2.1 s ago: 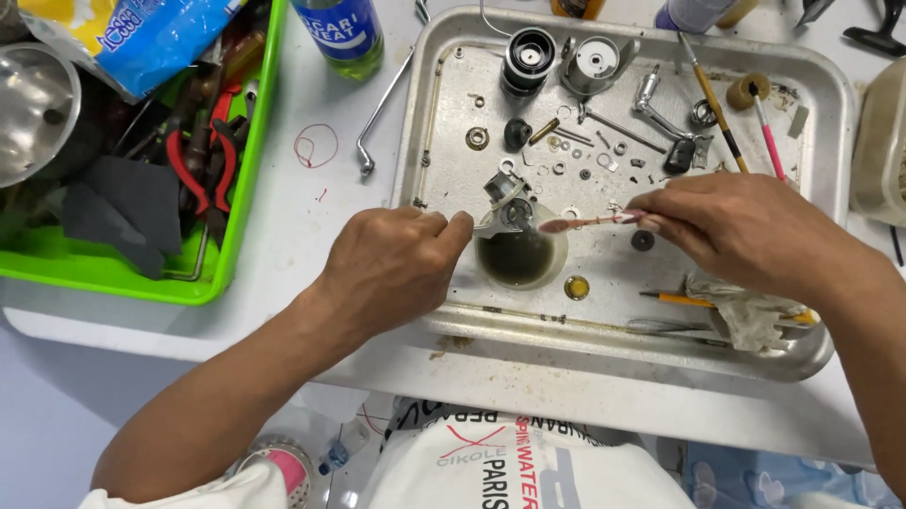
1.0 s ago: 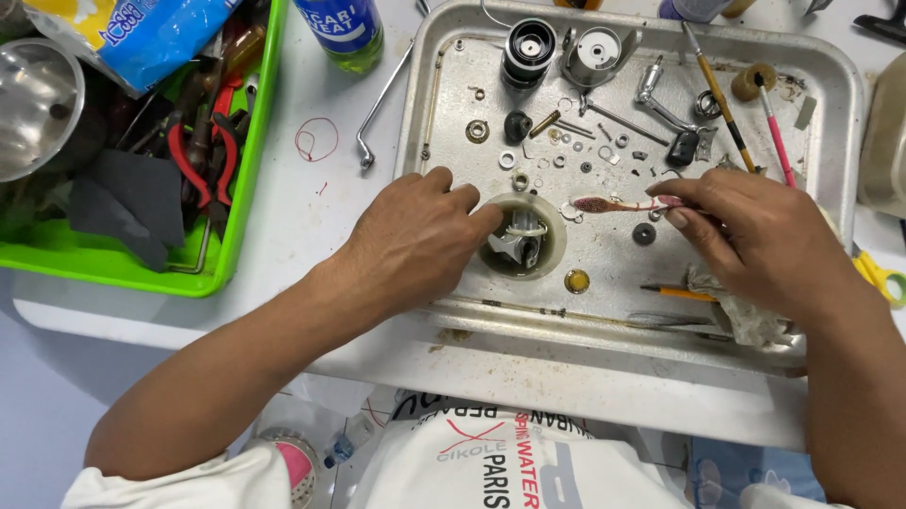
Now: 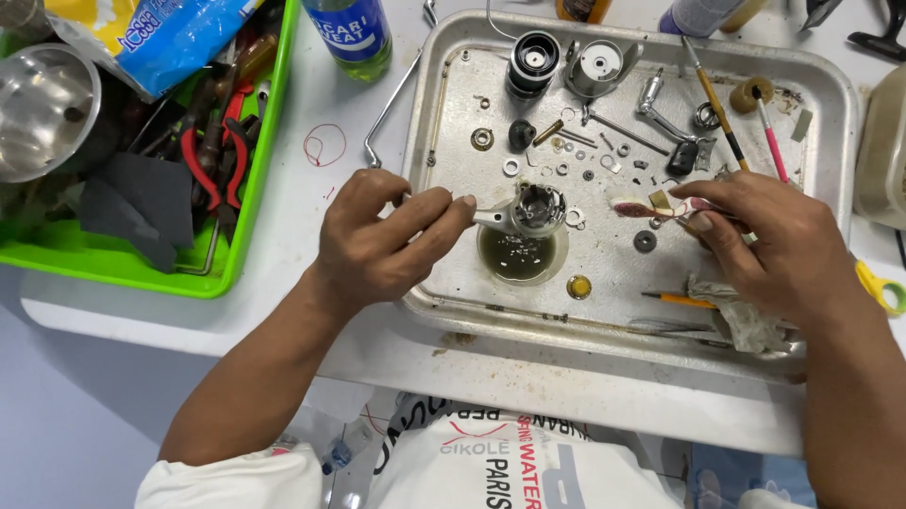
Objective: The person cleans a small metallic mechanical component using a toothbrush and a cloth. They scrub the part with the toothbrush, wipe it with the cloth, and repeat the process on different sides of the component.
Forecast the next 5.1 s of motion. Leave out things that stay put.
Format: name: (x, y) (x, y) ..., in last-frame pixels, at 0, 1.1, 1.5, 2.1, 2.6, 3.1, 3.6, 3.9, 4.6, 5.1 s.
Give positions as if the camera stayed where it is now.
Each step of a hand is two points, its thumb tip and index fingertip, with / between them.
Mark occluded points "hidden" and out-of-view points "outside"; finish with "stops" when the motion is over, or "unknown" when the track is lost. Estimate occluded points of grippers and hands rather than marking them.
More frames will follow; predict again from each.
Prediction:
silver metal fishing reel body: (524, 212) (500, 179) (513, 201) (514, 207) (513, 208) (518, 208) (566, 216) (595, 192) (586, 206) (564, 203)
red and white toothbrush: (689, 211) (670, 215) (612, 255) (607, 262) stops
crumpled white wiping cloth: hidden (806, 255) (806, 255) (806, 255) (806, 255) (801, 268) (867, 274) (664, 231) (621, 223) (562, 225)
left hand: (470, 203)/(466, 206) (460, 212)/(458, 206) (470, 227)/(471, 219) (473, 234)/(472, 225) (473, 235)/(471, 226) (477, 238)/(475, 231) (519, 246)/(521, 238) (557, 235)/(545, 239) (545, 246)/(540, 248) (533, 250)/(528, 249)
right hand: (694, 215)/(680, 193) (683, 230)/(678, 208) (624, 271)/(622, 247) (826, 272)/(837, 226) (792, 298)/(821, 249) (822, 263)/(833, 257) (826, 258)/(847, 238) (609, 235)/(627, 224) (603, 242)/(596, 232) (560, 233)/(559, 215)

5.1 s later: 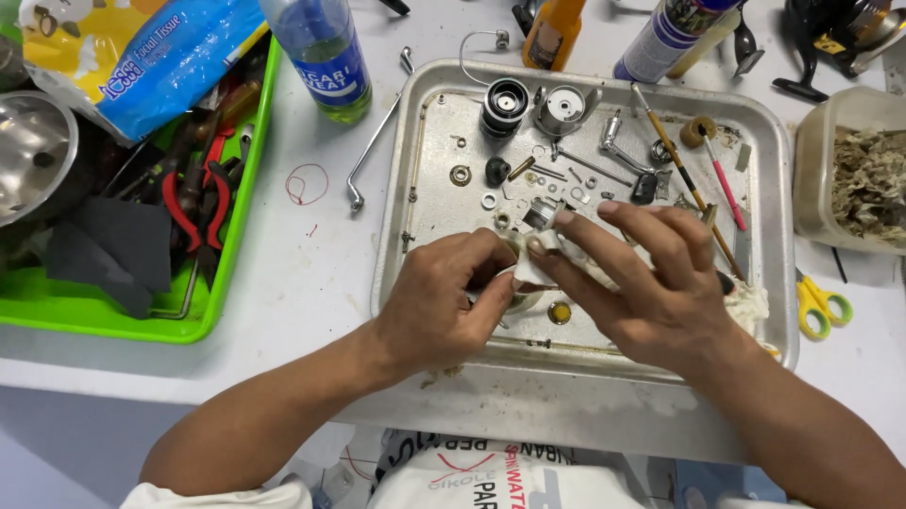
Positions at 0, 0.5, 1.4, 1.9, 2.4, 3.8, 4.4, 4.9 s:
silver metal fishing reel body: (539, 233) (554, 248) (563, 244) (559, 244) (559, 255) (554, 261) (562, 287) (571, 314)
crumpled white wiping cloth: (545, 259) (554, 262) (635, 247) (640, 256) (639, 261) (591, 287) (630, 307) (634, 355)
left hand: (513, 278)/(509, 278) (532, 282)/(524, 287) (526, 289)/(520, 279) (509, 289)/(512, 293) (505, 288)/(509, 297) (528, 304)/(497, 320) (526, 321)/(493, 330) (522, 332)/(497, 345)
right hand: (538, 261)/(536, 245) (537, 275)/(537, 245) (597, 262)/(614, 223) (620, 271)/(650, 245) (626, 273)/(607, 252) (573, 282)/(590, 278) (610, 324)/(599, 305) (622, 360)/(602, 345)

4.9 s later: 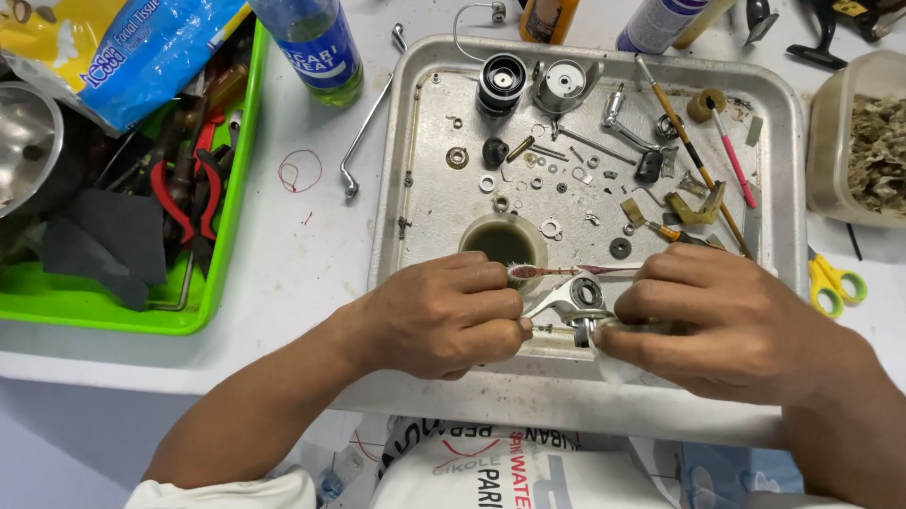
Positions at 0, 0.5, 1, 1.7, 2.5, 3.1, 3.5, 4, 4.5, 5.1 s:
silver metal fishing reel body: (571, 303) (551, 268) (551, 287) (543, 291) (528, 260) (565, 260) (545, 245) (517, 255) (537, 249) (541, 290)
crumpled white wiping cloth: (623, 356) (575, 290) (575, 266) (564, 267) (560, 238) (607, 235) (542, 252) (547, 248) (616, 222) (604, 284)
left hand: (520, 322)/(495, 335) (516, 302)/(495, 318) (531, 309)/(501, 334) (531, 312)/(503, 340) (511, 281)/(491, 286) (521, 280)/(506, 268) (505, 274)/(493, 252) (505, 264)/(492, 252) (505, 276)/(492, 261) (506, 282)/(498, 275)
right hand: (622, 349)/(603, 334) (579, 303)/(567, 260) (591, 268)/(566, 239) (569, 287)/(549, 265) (544, 272)/(541, 260) (626, 250)/(632, 239) (540, 288)/(536, 266) (559, 266)/(545, 233) (623, 234)/(600, 204) (607, 300)/(595, 274)

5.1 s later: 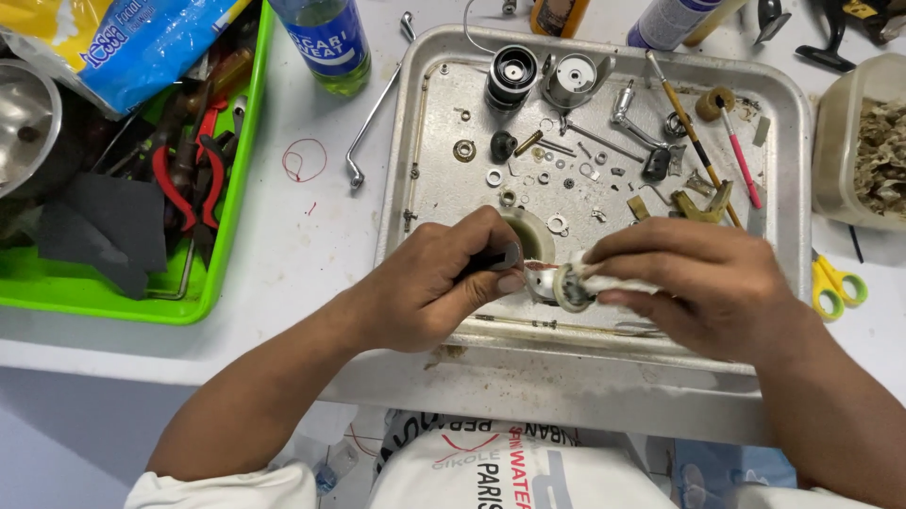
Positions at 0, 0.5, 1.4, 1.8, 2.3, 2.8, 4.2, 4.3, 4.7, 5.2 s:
silver metal fishing reel body: (549, 284) (551, 266) (524, 253) (521, 251) (531, 263) (525, 261) (522, 273) (523, 272) (550, 284) (524, 256)
crumpled white wiping cloth: (612, 280) (607, 260) (613, 251) (579, 275) (607, 277) (601, 276) (561, 288) (565, 289) (602, 259) (570, 285)
left hand: (514, 275)/(506, 268) (494, 262)/(490, 250) (503, 234)/(525, 227) (516, 244)/(529, 241) (529, 263)/(537, 261) (520, 252)/(530, 248) (529, 250)/(538, 256) (533, 255)/(535, 257) (547, 293)/(549, 284) (526, 258)/(531, 236)
right hand: (615, 296)/(602, 269) (570, 308)/(590, 250) (610, 265)/(617, 238) (585, 292)/(567, 271) (567, 281)/(578, 263) (566, 288)/(575, 264) (563, 310)/(563, 291) (563, 303)/(567, 288) (568, 270)/(573, 268) (563, 290)/(567, 272)

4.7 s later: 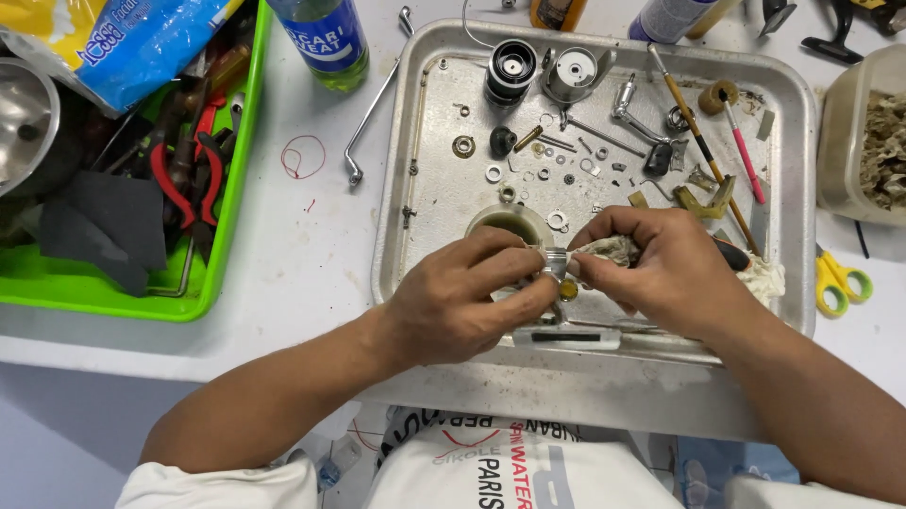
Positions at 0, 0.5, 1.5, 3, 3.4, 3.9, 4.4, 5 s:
silver metal fishing reel body: (549, 280) (523, 251) (539, 265) (503, 239) (511, 252) (505, 246) (512, 227) (519, 229)
crumpled white wiping cloth: (603, 254) (570, 281) hidden (611, 224) (570, 260) (556, 267) (564, 264) (594, 242)
left hand: (546, 289)/(549, 280) (526, 254)/(530, 232) (532, 273)/(538, 247) (495, 225)/(507, 209) (499, 233)/(514, 223) (493, 222)/(507, 208) (493, 204)/(501, 193) (505, 223)/(513, 212)
right hand: (569, 265)/(573, 263) (563, 286)/(566, 267) (565, 275)/(558, 264) (616, 244)/(617, 205) (554, 282)/(555, 235) (566, 271)/(571, 259) (570, 267)/(569, 251) (594, 255)/(602, 232)

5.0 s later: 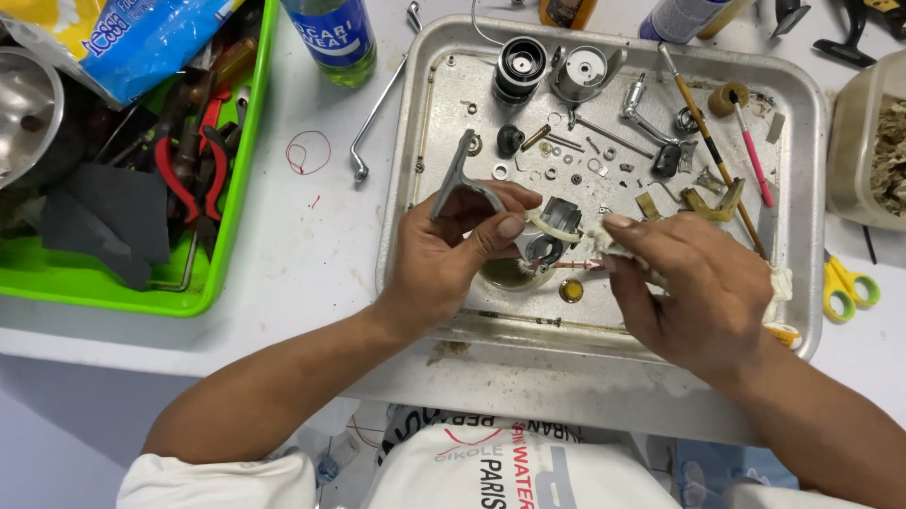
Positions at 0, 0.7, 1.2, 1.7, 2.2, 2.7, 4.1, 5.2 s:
crumpled white wiping cloth: (604, 243) (559, 247) (548, 247) (563, 248) (571, 259) (565, 264) (562, 253) (626, 250)
left hand: (515, 223)/(523, 212) (522, 232)/(524, 229) (519, 226)/(518, 221) (524, 233)/(520, 229) (532, 237)/(528, 231) (534, 241)/(527, 240) (503, 211)/(504, 209) (500, 202)/(495, 214)
right hand: (603, 257)/(612, 234) (540, 261)/(542, 245) (548, 269)/(546, 250) (565, 266)/(558, 240) (582, 284)/(569, 264) (574, 275)/(579, 260) (575, 269)/(564, 250) (614, 255)/(620, 233)

